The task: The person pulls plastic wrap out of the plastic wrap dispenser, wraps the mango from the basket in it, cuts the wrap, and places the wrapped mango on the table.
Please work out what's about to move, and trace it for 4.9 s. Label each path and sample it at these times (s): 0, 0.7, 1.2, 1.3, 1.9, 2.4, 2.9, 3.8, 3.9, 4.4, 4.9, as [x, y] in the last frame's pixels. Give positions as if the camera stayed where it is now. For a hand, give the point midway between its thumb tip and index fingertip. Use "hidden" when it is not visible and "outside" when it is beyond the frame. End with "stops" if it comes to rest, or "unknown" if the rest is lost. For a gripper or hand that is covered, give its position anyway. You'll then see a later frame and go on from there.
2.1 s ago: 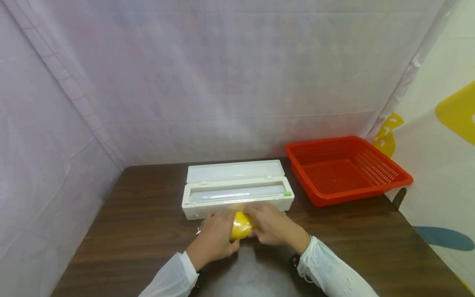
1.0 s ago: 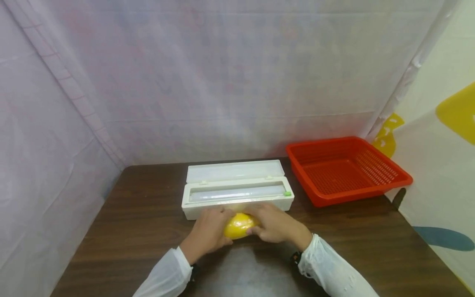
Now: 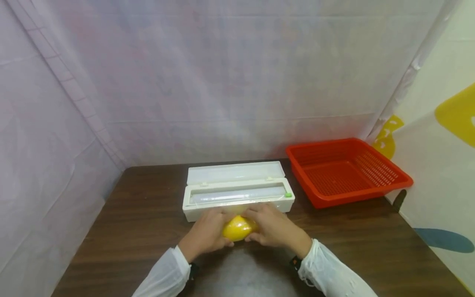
right hand: [241, 228] [239, 221] [242, 220] [242, 220] [242, 219] [241, 219] [240, 217] [238, 216] [239, 217] [242, 227] [244, 229]

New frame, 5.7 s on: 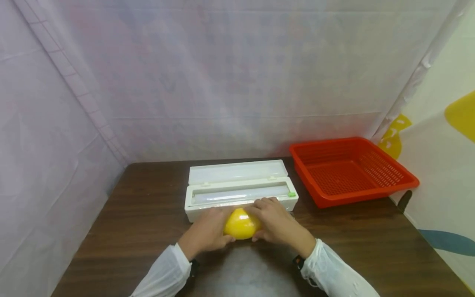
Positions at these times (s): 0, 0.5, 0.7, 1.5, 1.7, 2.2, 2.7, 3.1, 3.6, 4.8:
left hand: [236, 223] [235, 223] [235, 224] [234, 228] [234, 232] [233, 232] [233, 230] [233, 231] [234, 227] [234, 224]

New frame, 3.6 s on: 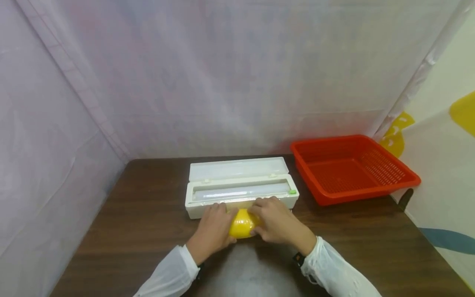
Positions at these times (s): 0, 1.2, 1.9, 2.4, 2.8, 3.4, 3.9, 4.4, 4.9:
clear plastic wrap sheet: [243, 213] [244, 212] [244, 212] [244, 212] [244, 212] [247, 215] [251, 219] [257, 225] [257, 225]
left hand: [234, 225] [235, 221] [234, 221] [234, 222] [234, 222] [234, 227] [238, 216] [261, 203] [290, 193]
right hand: [248, 222] [247, 219] [247, 217] [247, 216] [247, 217] [258, 199] [283, 190] [284, 195] [283, 195]

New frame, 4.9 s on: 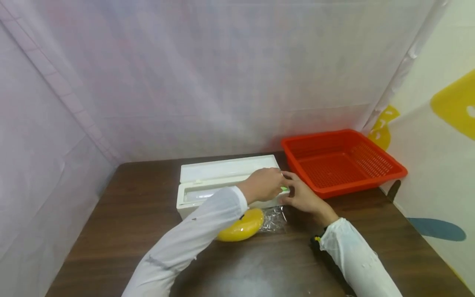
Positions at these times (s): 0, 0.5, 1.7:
left hand: [281, 189] [286, 192] [258, 195]

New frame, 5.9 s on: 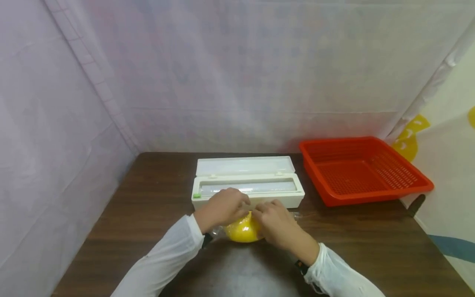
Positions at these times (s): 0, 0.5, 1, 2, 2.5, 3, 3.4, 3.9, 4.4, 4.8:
yellow mango: [246, 228] [248, 239] [258, 216] [265, 196] [275, 196] [277, 196] [266, 197] [266, 194] [256, 189] [247, 187]
clear plastic wrap sheet: [247, 223] [248, 238] [258, 216] [265, 196] [275, 196] [277, 196] [265, 197] [265, 194] [256, 189] [248, 189]
left hand: [247, 208] [253, 229] [265, 221] [262, 197] [267, 196] [269, 194] [258, 195] [264, 188] [234, 171] [227, 163]
right hand: [255, 225] [256, 239] [246, 209] [278, 172] [285, 170] [286, 173] [267, 175] [261, 195] [255, 189] [249, 188]

